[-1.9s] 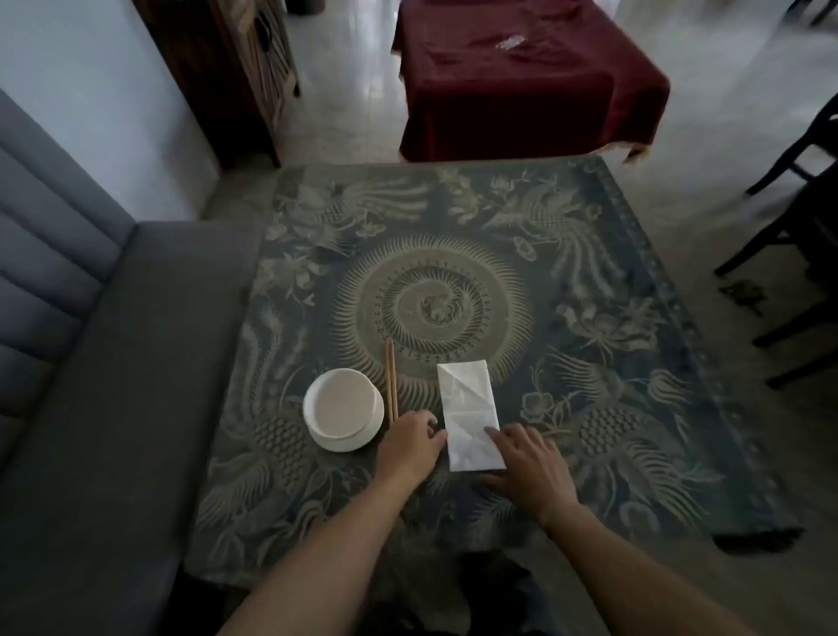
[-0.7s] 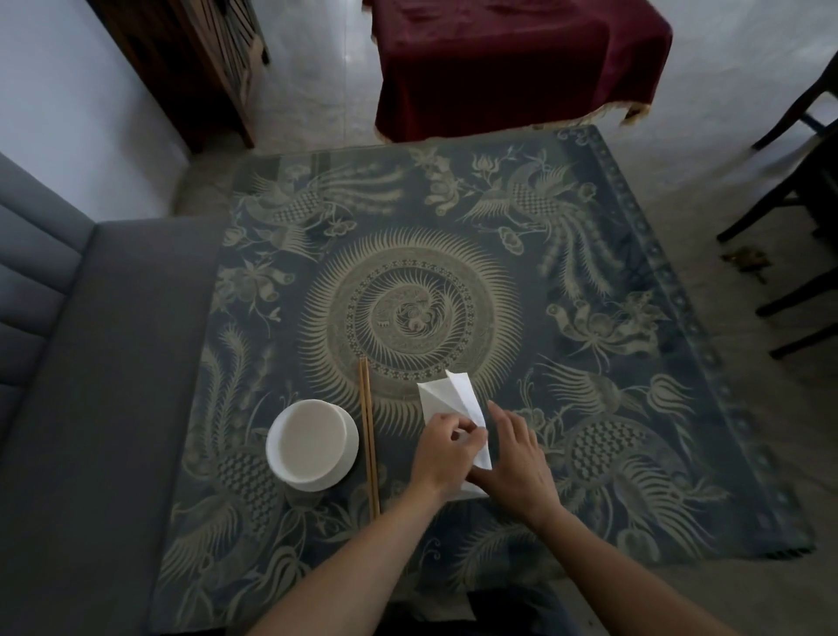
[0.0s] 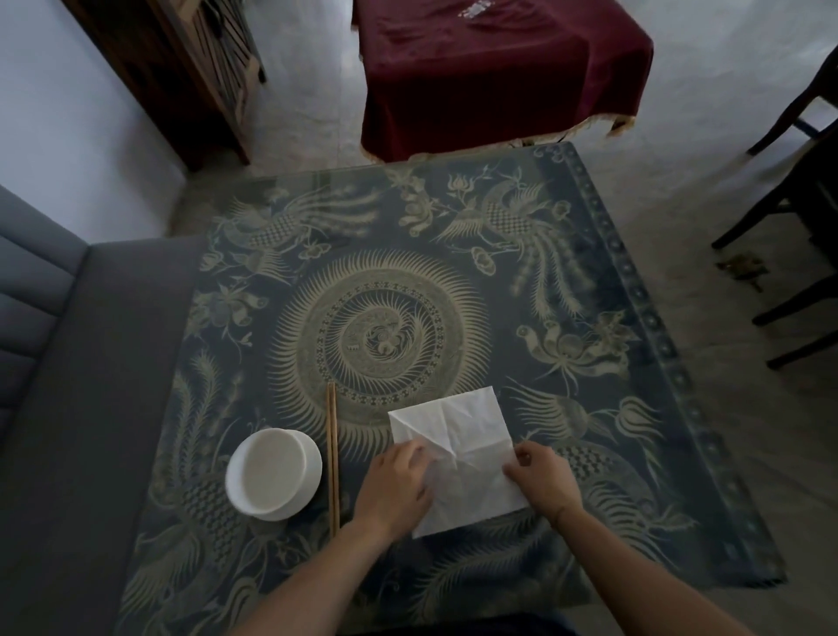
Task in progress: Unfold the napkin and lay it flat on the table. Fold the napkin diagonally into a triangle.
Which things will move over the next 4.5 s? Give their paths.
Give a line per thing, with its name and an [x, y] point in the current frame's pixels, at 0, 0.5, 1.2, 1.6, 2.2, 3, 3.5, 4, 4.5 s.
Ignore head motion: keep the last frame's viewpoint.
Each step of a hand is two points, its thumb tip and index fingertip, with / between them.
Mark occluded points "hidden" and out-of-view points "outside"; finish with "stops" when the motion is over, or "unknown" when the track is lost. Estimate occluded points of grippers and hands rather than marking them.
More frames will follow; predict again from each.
white paper napkin: [458, 459] [497, 459] [504, 456] [505, 458] [506, 463] [498, 458] [512, 473] [487, 463] [486, 466]
left hand: [430, 483]/[434, 456] [454, 480]/[454, 455] [523, 383]/[528, 372] [516, 385]/[520, 386] [517, 388]/[519, 389] [518, 401]/[522, 404] [500, 460]/[506, 458] [476, 516]/[477, 514] [448, 507]/[457, 492]
right hand: [510, 465]/[510, 464] [556, 456]/[562, 458] [493, 543]/[481, 494] [498, 547]/[483, 496] [500, 548]/[484, 497] [490, 517]/[482, 467] [506, 547]/[504, 500] [517, 563]/[509, 505] [517, 561]/[507, 501]

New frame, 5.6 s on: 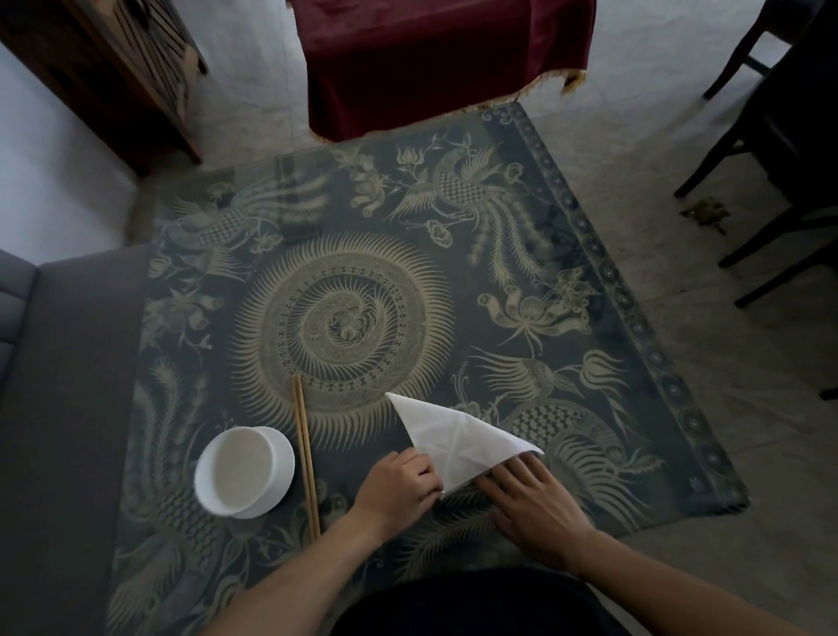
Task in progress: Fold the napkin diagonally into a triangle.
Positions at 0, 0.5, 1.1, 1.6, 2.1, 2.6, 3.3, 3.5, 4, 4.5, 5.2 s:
left hand: [438, 500]/[435, 497] [441, 504]/[436, 500] [432, 525]/[439, 501] [434, 523]/[436, 502] [435, 523]/[435, 497] [458, 446]/[461, 414] [424, 449]/[414, 403] [409, 443]/[396, 400] [402, 434]/[387, 392] [448, 457]/[442, 410] [411, 428]/[394, 388]
right hand: [496, 521]/[479, 477] [494, 520]/[478, 471] [496, 518]/[478, 472] [537, 495]/[532, 457] [481, 486]/[475, 437] [469, 466]/[475, 421] [468, 476]/[473, 424] [486, 478]/[492, 432] [531, 465]/[551, 425] [481, 477]/[491, 426] [521, 466]/[537, 423]

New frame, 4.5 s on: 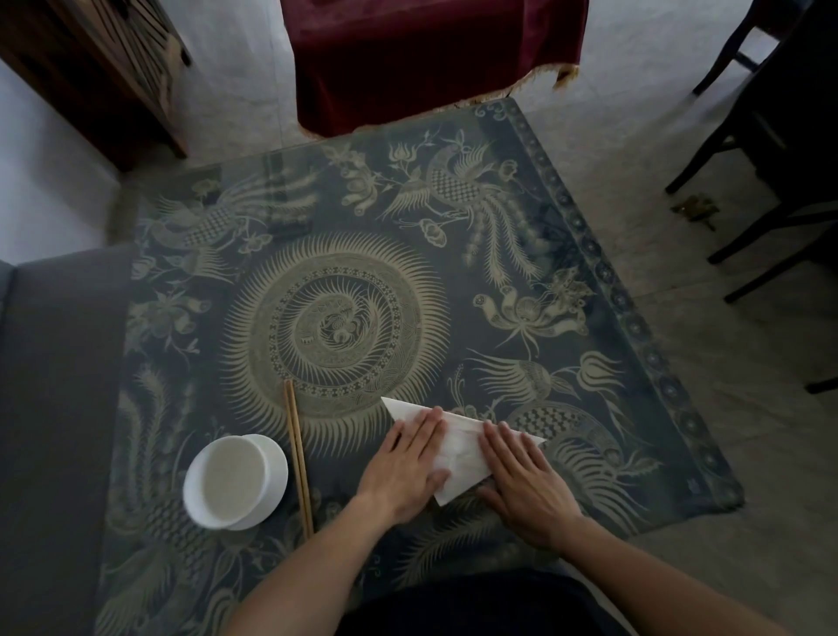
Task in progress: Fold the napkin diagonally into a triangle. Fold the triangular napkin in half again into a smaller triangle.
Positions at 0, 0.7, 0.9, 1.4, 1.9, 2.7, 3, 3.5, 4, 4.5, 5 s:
white paper napkin: [457, 450] [456, 449] [450, 449] [445, 449] [430, 441] [444, 429] [442, 434] [442, 439] [442, 445] [443, 446] [439, 451]
left hand: [445, 463]/[438, 414] [407, 433]/[389, 392] [415, 418]/[401, 384] [404, 416]/[410, 399] [406, 398]/[409, 392] [436, 437]/[443, 428] [444, 452]/[452, 443] [449, 476]/[455, 466] [446, 501]/[444, 489] [446, 496]/[441, 496] [412, 464]/[409, 457]
right hand: [479, 483]/[488, 430] [519, 471]/[535, 426] [485, 479]/[485, 429] [464, 480]/[455, 426] [445, 479]/[446, 425] [452, 484]/[442, 440] [473, 489]/[467, 453] [501, 526]/[478, 494] [502, 526]/[477, 493] [484, 506]/[466, 463] [461, 488]/[446, 446]

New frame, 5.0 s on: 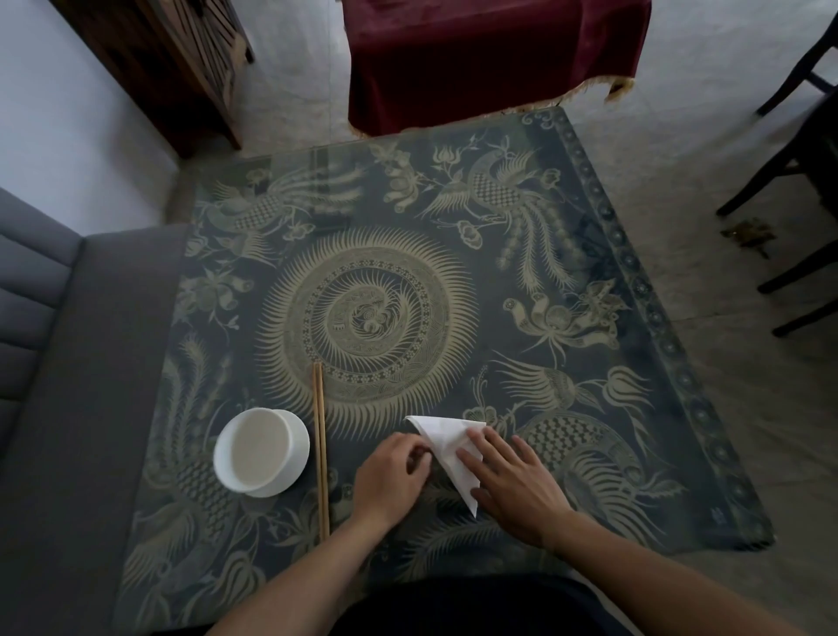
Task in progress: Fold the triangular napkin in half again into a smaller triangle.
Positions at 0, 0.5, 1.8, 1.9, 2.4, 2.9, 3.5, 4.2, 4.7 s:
left hand: [428, 455]/[426, 449] [430, 432]/[406, 401] [426, 457]/[413, 411] [422, 454]/[409, 410] [453, 464]/[452, 416] [453, 469]/[447, 417] [465, 473]/[452, 421] [428, 440]/[411, 400] [436, 427]/[424, 408]
right hand: [474, 485]/[463, 443] [474, 493]/[463, 446] [472, 489]/[461, 442] [473, 490]/[461, 443] [474, 478]/[471, 427] [464, 505]/[484, 445] [466, 467]/[476, 413] [463, 475]/[473, 417] [480, 507]/[470, 460]

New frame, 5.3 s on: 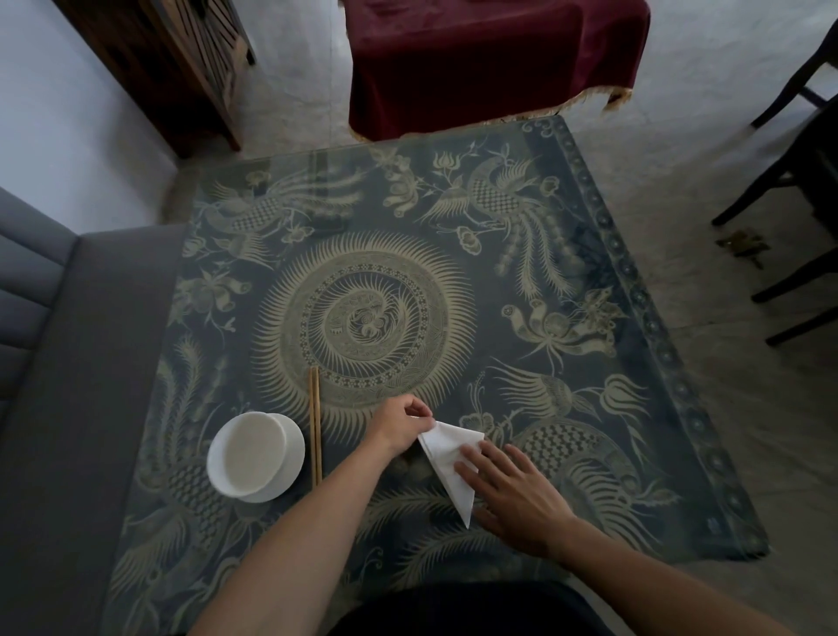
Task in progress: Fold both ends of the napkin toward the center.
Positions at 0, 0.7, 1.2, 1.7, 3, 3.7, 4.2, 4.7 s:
left hand: [432, 424]/[428, 418] [431, 422]/[437, 414] [436, 446]/[438, 440] [441, 466]/[444, 452] [425, 491]/[427, 487] [434, 510]/[423, 498] [429, 496]/[421, 491] [435, 512]/[431, 480]
right hand: [474, 516]/[465, 466] [464, 500]/[457, 458] [472, 489]/[464, 454] [476, 494]/[468, 458] [477, 524]/[456, 482] [479, 530]/[457, 482] [476, 523]/[453, 476] [473, 506]/[451, 477]

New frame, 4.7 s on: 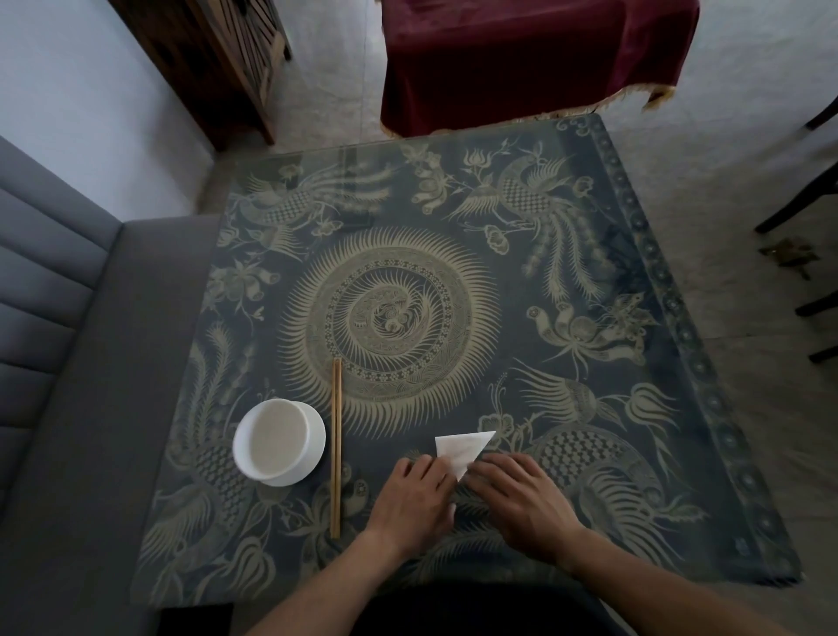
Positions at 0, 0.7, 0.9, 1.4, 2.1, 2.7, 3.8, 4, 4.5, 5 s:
left hand: [450, 510]/[448, 477] [453, 510]/[448, 476] [464, 495]/[455, 463] [474, 489]/[461, 435] [458, 473]/[440, 427] [454, 495]/[460, 447] [425, 550]/[438, 507] [436, 488]/[440, 462] [456, 450]/[455, 430] [453, 458]/[446, 448]
right hand: [489, 507]/[468, 476] [480, 495]/[474, 446] [477, 496]/[473, 446] [477, 505]/[461, 460] [479, 509]/[456, 461] [478, 508]/[447, 475] [474, 516]/[453, 463] [476, 523]/[453, 470] [482, 519]/[454, 477] [464, 460]/[471, 439]

